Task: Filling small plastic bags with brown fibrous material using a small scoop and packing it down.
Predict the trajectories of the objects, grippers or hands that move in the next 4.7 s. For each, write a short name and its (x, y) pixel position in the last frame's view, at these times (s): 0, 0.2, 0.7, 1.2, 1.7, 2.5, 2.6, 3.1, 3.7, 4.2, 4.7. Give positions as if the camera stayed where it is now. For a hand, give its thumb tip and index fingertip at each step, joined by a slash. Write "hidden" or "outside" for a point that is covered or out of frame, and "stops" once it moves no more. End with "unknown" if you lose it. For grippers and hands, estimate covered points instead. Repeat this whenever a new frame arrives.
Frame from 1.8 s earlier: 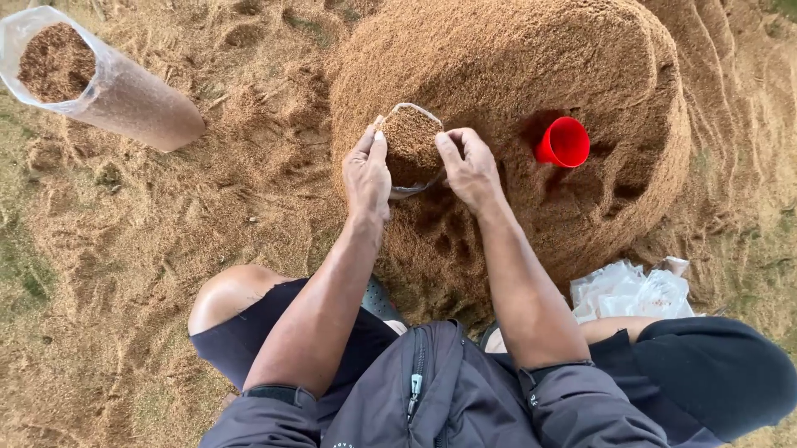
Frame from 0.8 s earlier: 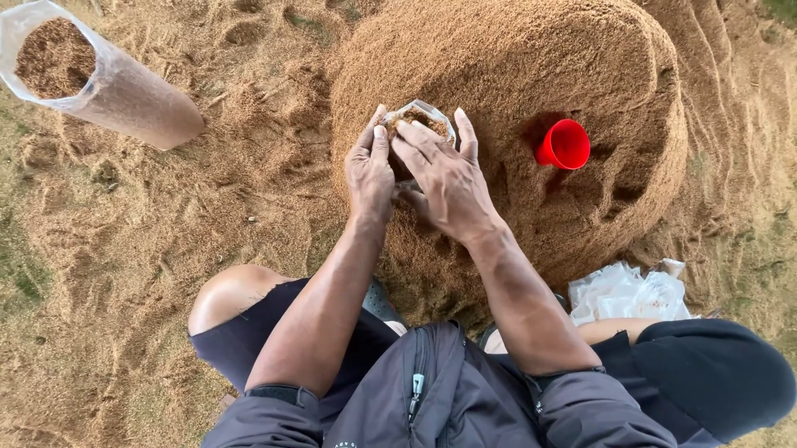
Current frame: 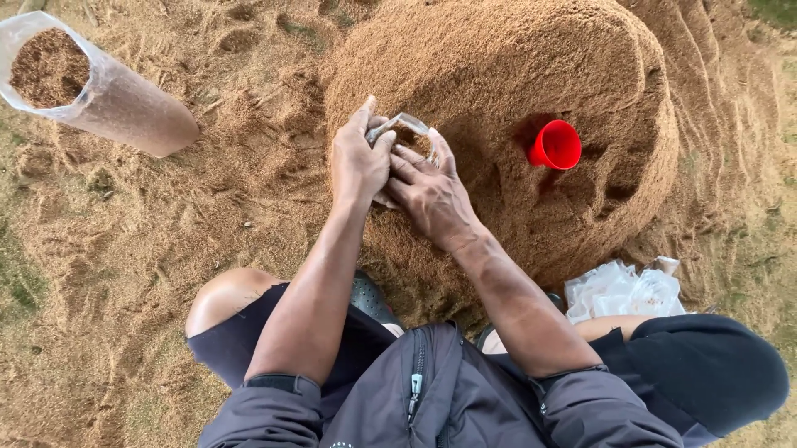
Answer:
red plastic scoop: (555, 146) (555, 146) (555, 146) (555, 146) (555, 146) (555, 146) (555, 146) (555, 146) (553, 145) (468, 196) (463, 185)
clear plastic bag filled with brown fiber: (405, 142) (407, 148) (402, 149) (397, 153) (401, 159) (393, 158) (396, 155) stops
left hand: (394, 138)/(376, 99) (391, 131)/(380, 97) (378, 148)/(357, 129) (366, 137)/(366, 142) (361, 129)/(365, 139) (359, 127)/(362, 133) (360, 126)/(360, 130) (360, 154)/(350, 140) (357, 147)/(356, 126) (352, 147)/(354, 128) (359, 147)/(363, 131)
right hand: (387, 187)/(381, 177) (394, 188)/(385, 187) (397, 196)/(382, 172) (421, 168)/(418, 175) (433, 165)/(439, 172) (406, 180)/(418, 162) (431, 162)/(435, 171) (394, 209)/(391, 160) (541, 164)/(560, 151) (475, 203)/(479, 191) (464, 187)/(469, 188)

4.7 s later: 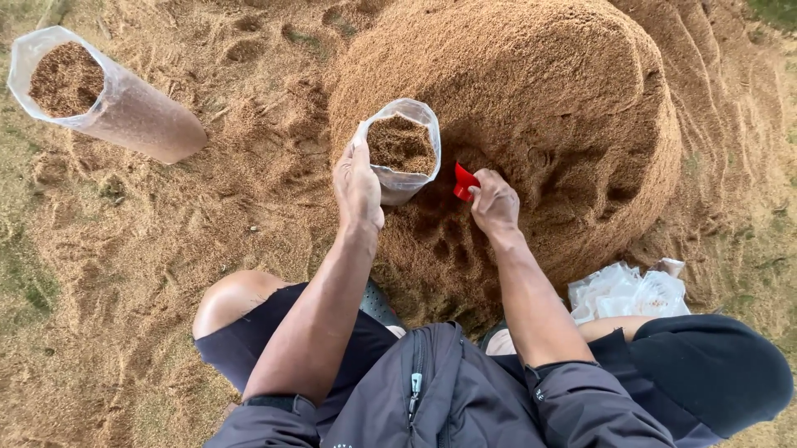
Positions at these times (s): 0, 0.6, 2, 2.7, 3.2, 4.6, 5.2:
red plastic scoop: (466, 183) (482, 140) (553, 152) (448, 232) (463, 186) (527, 111) (531, 167)
left hand: (361, 144)/(364, 128) (361, 138)/(365, 125) (363, 138)/(365, 115) (363, 134)/(366, 118) (366, 135)/(366, 117) (367, 136)/(369, 113) (372, 134)/(372, 110)
right hand: (467, 185)/(472, 186) (479, 167)/(490, 163) (575, 159)/(571, 161) (456, 215)/(459, 222) (464, 194)/(476, 196) (573, 132)/(562, 133) (507, 146)/(545, 114)

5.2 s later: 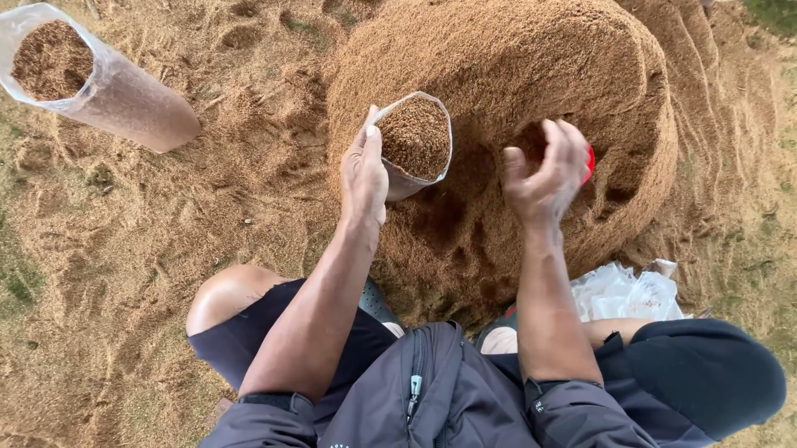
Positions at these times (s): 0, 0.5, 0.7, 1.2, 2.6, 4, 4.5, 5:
clear plastic bag filled with brown fiber: (415, 142) (407, 127) (406, 131) (405, 141) (417, 143) (216, 81) (207, 78) (209, 77)
left hand: (375, 130)/(375, 105) (374, 137)/(373, 111) (374, 128)/(374, 99) (364, 126)/(366, 97) (381, 142)/(362, 123) (128, 112)/(158, 104) (135, 111)/(160, 103) (147, 111)/(164, 95)
right hand: (510, 146)/(548, 114) (382, 179)/(389, 131) (398, 187)/(403, 124) (426, 165)/(415, 137) (431, 181)/(447, 172) (199, 25)/(194, 33) (180, 25)/(181, 24) (211, 39)/(205, 40)

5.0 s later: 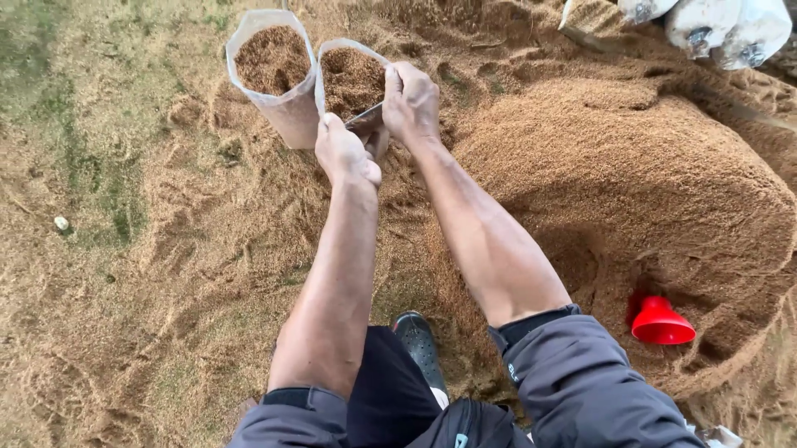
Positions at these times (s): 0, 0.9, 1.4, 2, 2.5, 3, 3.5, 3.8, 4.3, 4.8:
clear plastic bag filled with brown fiber: (352, 88) (352, 82) (346, 75) (356, 86) (366, 120) stops
left hand: (323, 119)/(337, 107) (346, 108)/(357, 114) (343, 103)/(354, 109) (342, 103)/(332, 108) (377, 99)/(348, 79) (547, 230)/(525, 204) (615, 286)/(579, 248) (638, 288)/(593, 243) (773, 350)/(748, 300) (749, 415)/(752, 392)
right hand: (392, 70)/(385, 68) (391, 57)/(383, 66) (380, 58)/(382, 75) (427, 76)/(434, 46) (529, 253)/(533, 241) (554, 303)/(551, 299) (692, 379)/(687, 379) outside outside outside

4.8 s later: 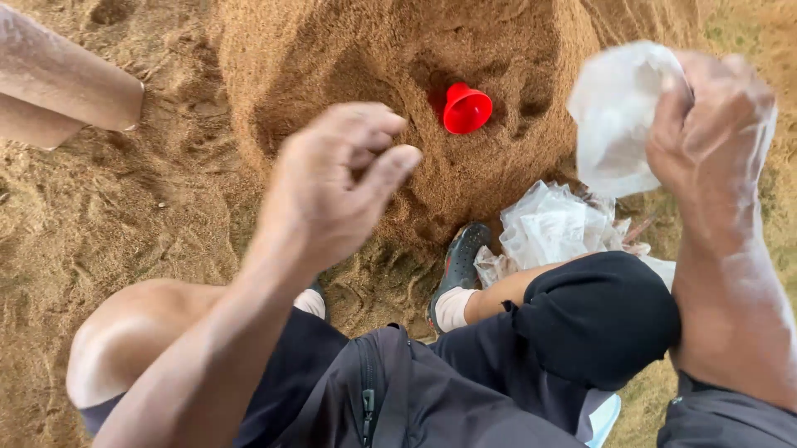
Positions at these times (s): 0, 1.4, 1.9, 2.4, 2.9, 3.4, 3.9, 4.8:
empty clear plastic bag: (625, 118) (376, 158) (353, 161) (375, 114) (352, 124) (348, 137) (372, 131) (341, 116)
left hand: (406, 153)/(403, 128) (317, 88)/(340, 102) (320, 87)/(339, 111) (357, 133)/(317, 128) (298, 106)/(299, 119) (325, 117)/(320, 126) (315, 104)/(325, 110) (357, 118)/(302, 113)
right hand: (688, 63)/(673, 46) (391, 119)/(379, 134) (349, 158)/(364, 125) (408, 91)/(406, 76) (401, 126)/(392, 111) (396, 103)/(396, 118) (406, 108)/(405, 93) (401, 116)/(396, 136)

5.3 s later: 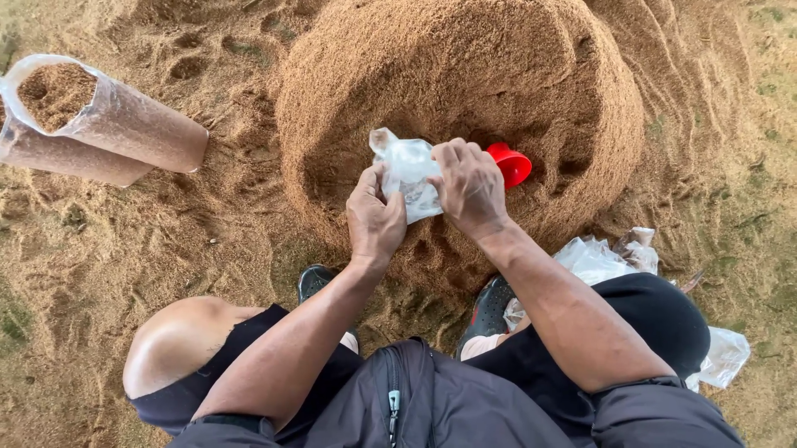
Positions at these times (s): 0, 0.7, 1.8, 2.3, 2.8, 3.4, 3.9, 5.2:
red plastic scoop: (509, 164) (509, 164) (509, 164) (500, 158) (512, 140) (352, 218) (343, 164) (388, 164)
empty clear plastic bag: (408, 174) (422, 194) (417, 194) (384, 139) (346, 113) (337, 113) (320, 107) (283, 95)
left hand: (393, 187)/(393, 172) (394, 179)/(402, 188) (389, 195)/(408, 188) (352, 169)/(364, 143) (318, 149)/(316, 117) (305, 141)/(304, 124) (289, 126)/(271, 90) (258, 118)/(232, 78)
right hand: (425, 166)/(439, 159) (445, 161)/(448, 169) (455, 163)/(433, 139) (484, 178)/(511, 185) (512, 156)/(509, 161) (372, 222)/(372, 215) (346, 168)/(348, 167) (398, 178)/(401, 176)

